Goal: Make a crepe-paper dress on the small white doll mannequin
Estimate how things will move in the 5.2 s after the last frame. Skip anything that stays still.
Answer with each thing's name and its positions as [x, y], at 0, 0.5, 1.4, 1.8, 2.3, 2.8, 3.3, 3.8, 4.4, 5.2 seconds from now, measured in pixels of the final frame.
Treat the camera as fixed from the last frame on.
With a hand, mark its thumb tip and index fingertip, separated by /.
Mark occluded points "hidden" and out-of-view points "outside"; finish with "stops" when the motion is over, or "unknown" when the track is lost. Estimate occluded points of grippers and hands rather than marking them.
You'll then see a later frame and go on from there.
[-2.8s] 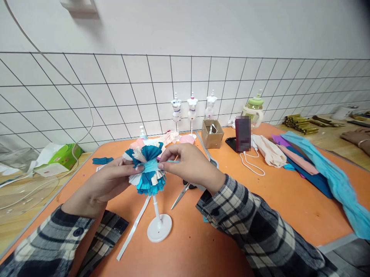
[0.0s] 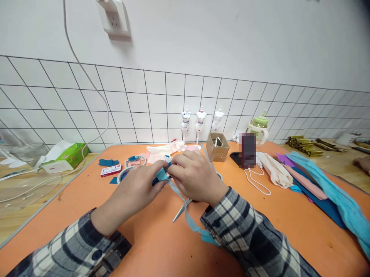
small white mannequin with blue and white crepe-paper dress: [161, 176] [168, 178] [173, 170] [174, 172] [163, 172] [160, 170] [161, 171] [159, 170] [164, 165] [151, 165]
long light blue crepe-paper strip: [188, 213] [188, 213] [190, 213] [191, 213] [194, 209] [187, 204] [189, 213] [185, 204] [202, 211] [190, 215]
left hand: [164, 179]/[166, 172] [171, 183]/[170, 177] [170, 184]/[177, 177] [171, 184]/[178, 177] [164, 176]/[157, 170] [158, 163]/[150, 154] [164, 164]/[156, 153] [163, 163]/[153, 152] [177, 161]/[163, 143] [155, 157]/[161, 144]
right hand: [173, 171]/[174, 173] [176, 172]/[177, 174] [181, 170]/[181, 169] [182, 163]/[183, 164] [177, 163]/[184, 163] [181, 153]/[186, 157] [162, 182]/[171, 167] [169, 170]/[169, 166] [184, 171]/[178, 173] [163, 161]/[165, 156]

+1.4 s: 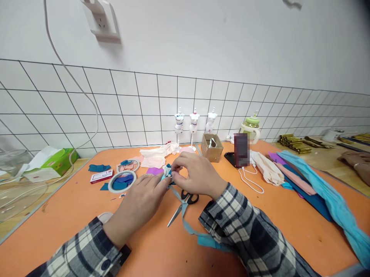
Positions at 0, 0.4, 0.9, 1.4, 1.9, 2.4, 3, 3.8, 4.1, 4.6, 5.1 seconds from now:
small white mannequin with blue and white crepe-paper dress: [166, 174] [168, 176] [155, 177] [151, 176] [152, 176] [151, 176] [156, 170] [141, 170] [144, 170] [137, 170] [148, 178]
long light blue crepe-paper strip: [184, 218] [186, 218] [188, 214] [180, 209] [183, 218] [178, 209] [196, 215] [182, 221] [186, 201] stops
left hand: [163, 188]/[170, 181] [165, 188]/[171, 181] [157, 181]/[149, 175] [149, 168]/[141, 159] [156, 168]/[148, 157] [155, 167]/[145, 157] [169, 166]/[155, 147] [146, 162]/[153, 148] [145, 160]/[155, 147] [135, 155]/[142, 163] [149, 157]/[159, 165]
right hand: [174, 174]/[174, 173] [175, 166]/[176, 168] [169, 167]/[177, 167] [172, 157]/[178, 161] [154, 188]/[163, 171] [161, 174]/[161, 170] [177, 175]/[171, 177] [155, 166]/[157, 161] [162, 163]/[161, 171] [157, 162]/[158, 165] [154, 162]/[161, 160]

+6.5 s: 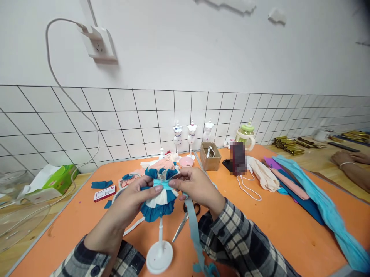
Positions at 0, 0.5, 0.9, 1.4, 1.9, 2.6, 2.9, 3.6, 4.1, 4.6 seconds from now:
small white mannequin with blue and white crepe-paper dress: [160, 192] [157, 196] [162, 201] [165, 201] [161, 199] [162, 201] [168, 199] [162, 198] [162, 199] [161, 201]
long light blue crepe-paper strip: [193, 223] [188, 226] [189, 225] [187, 229] [195, 235] [190, 239] [189, 241] [183, 241] [175, 249] [177, 243]
right hand: [167, 183]/[169, 183] [179, 180]/[169, 174] [174, 185]/[173, 188] [172, 185]/[174, 179] [183, 181]/[181, 180] [180, 182]/[179, 177] [182, 181]/[179, 183] [178, 179]/[177, 178] [172, 185]/[169, 185] [175, 178]/[175, 173]

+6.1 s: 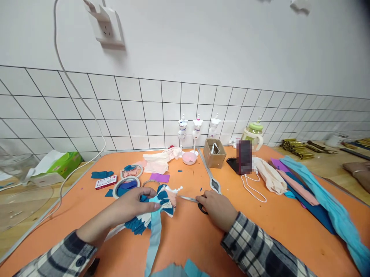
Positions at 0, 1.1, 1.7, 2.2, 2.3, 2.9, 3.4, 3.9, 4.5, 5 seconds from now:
small white mannequin with blue and white crepe-paper dress: [151, 209] [161, 227] stops
long light blue crepe-paper strip: [153, 250] outside stops
black-handled scissors: [197, 201] [190, 222] [187, 222] [188, 222] [185, 220] [185, 220] [186, 221] [185, 222] [184, 220] [185, 224]
left hand: [162, 205]/[158, 205] [167, 223]/[164, 223] stops
right hand: [205, 206]/[198, 203] [200, 238]/[195, 221] [202, 231]/[195, 220] [200, 229]/[194, 221] [199, 230]/[194, 220] [199, 229]/[194, 220] [200, 228]/[193, 221] [199, 230]/[193, 221] [199, 228]/[195, 221] [199, 235]/[192, 222]

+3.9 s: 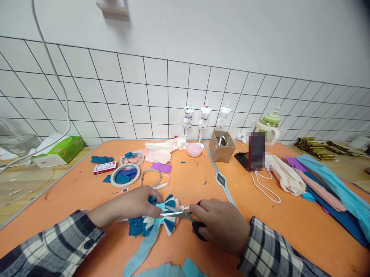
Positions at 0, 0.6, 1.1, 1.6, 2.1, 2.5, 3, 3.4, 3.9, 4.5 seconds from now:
black-handled scissors: [185, 215] [185, 213] [185, 217] [186, 213] [184, 214] [199, 190] [205, 189] [211, 188] [211, 188] hidden
right hand: [200, 225]/[194, 215] [201, 223]/[196, 215] [200, 231]/[193, 216] [201, 226]/[195, 215] [199, 228]/[192, 216] [205, 204]/[203, 194] [210, 205]/[208, 188] [169, 210]/[166, 207] [170, 203]/[172, 204] [184, 184]/[190, 188]

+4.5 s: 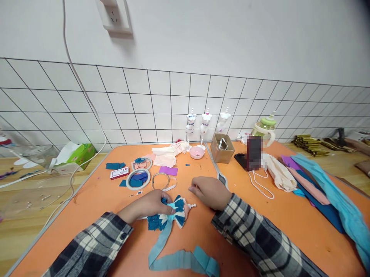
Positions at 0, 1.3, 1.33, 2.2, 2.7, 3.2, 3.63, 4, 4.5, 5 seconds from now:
black-handled scissors: hidden [202, 217] [202, 218] [202, 214] [198, 214] [195, 213] [194, 211] [194, 210] [194, 215] [195, 215]
right hand: [191, 187]/[196, 189] [214, 235]/[203, 224] [214, 236]/[204, 224] [219, 226]/[205, 217] [213, 226]/[200, 214] [210, 226]/[197, 211] [210, 222]/[198, 209] [211, 225]/[198, 209] [209, 229]/[198, 213] [209, 229]/[199, 216]

